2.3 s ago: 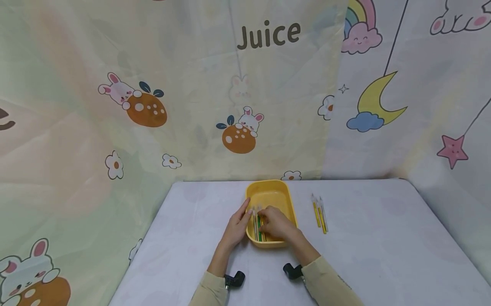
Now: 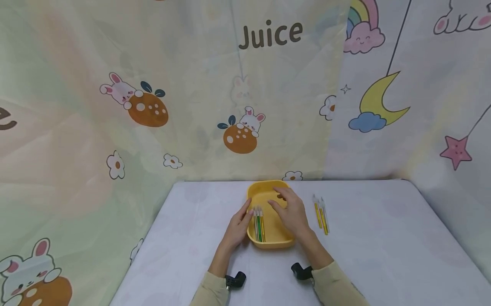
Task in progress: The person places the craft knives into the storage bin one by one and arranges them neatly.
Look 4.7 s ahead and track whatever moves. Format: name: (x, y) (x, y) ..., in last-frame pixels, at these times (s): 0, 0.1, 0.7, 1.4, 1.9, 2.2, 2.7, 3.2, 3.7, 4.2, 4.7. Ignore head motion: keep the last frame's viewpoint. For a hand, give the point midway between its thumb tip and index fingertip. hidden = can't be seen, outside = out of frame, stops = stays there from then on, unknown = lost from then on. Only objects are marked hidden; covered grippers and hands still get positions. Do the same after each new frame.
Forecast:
gold craft knife with clear cap: (317, 212) (317, 212) hidden hidden hidden hidden hidden hidden (310, 207) (306, 210) (306, 211)
right hand: (272, 196) (275, 194) (290, 190) (298, 192) (304, 193) (305, 195) (309, 196) (311, 199) (309, 208) (306, 212) (305, 213)

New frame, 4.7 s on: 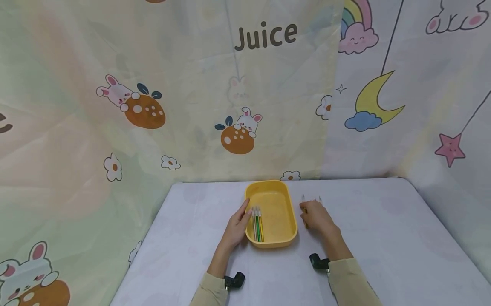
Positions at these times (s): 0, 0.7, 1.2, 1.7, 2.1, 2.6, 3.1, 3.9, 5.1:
gold craft knife with clear cap: (304, 211) (304, 210) (304, 204) (303, 201) (302, 198) (294, 194) (285, 195) (273, 198) (267, 199)
right hand: (303, 212) (302, 209) (304, 201) (302, 197) (301, 194) (294, 191) (282, 194) (271, 199) (264, 199)

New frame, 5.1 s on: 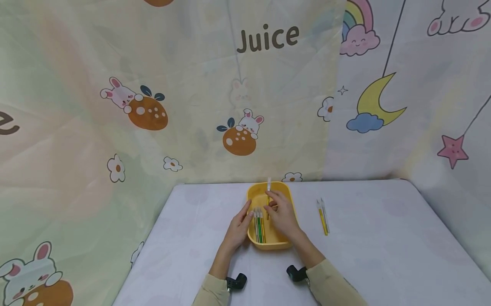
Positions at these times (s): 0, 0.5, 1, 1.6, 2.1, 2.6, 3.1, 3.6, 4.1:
gold craft knife with clear cap: (269, 200) (266, 207) (265, 211) (266, 219) (265, 222) stops
right hand: (266, 200) (264, 206) (264, 211) (263, 219) (262, 223) stops

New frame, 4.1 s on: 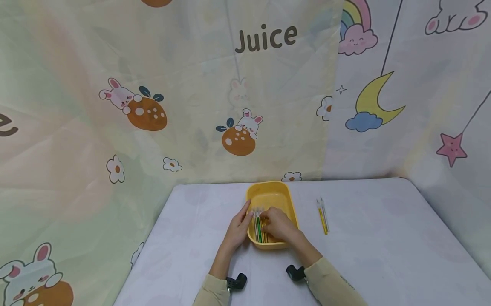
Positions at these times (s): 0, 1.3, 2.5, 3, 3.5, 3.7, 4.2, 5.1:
right hand: (262, 226) (263, 211) (274, 201) (282, 196) (289, 193) (292, 193) (296, 193) (307, 193)

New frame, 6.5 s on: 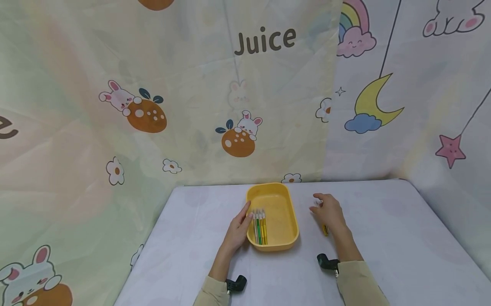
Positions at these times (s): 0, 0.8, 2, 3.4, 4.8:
gold craft knife with clear cap: (322, 218) (316, 218) (311, 219) (308, 216) (302, 206)
right hand: (315, 203) (312, 211) (309, 211) (307, 206) (302, 192)

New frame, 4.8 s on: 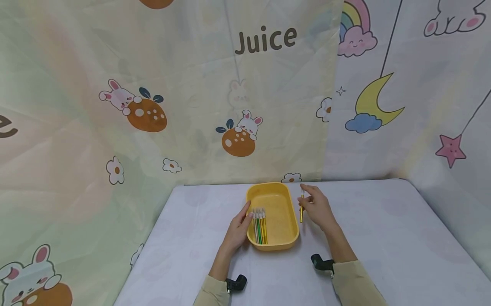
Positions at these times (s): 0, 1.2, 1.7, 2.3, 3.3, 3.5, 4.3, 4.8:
gold craft knife with clear cap: (302, 206) (289, 202) (285, 204) (281, 206) (276, 210) (272, 212) (269, 219) (269, 224)
right hand: (302, 192) (289, 192) (285, 194) (281, 197) (274, 203) (271, 205) (268, 212) (267, 215)

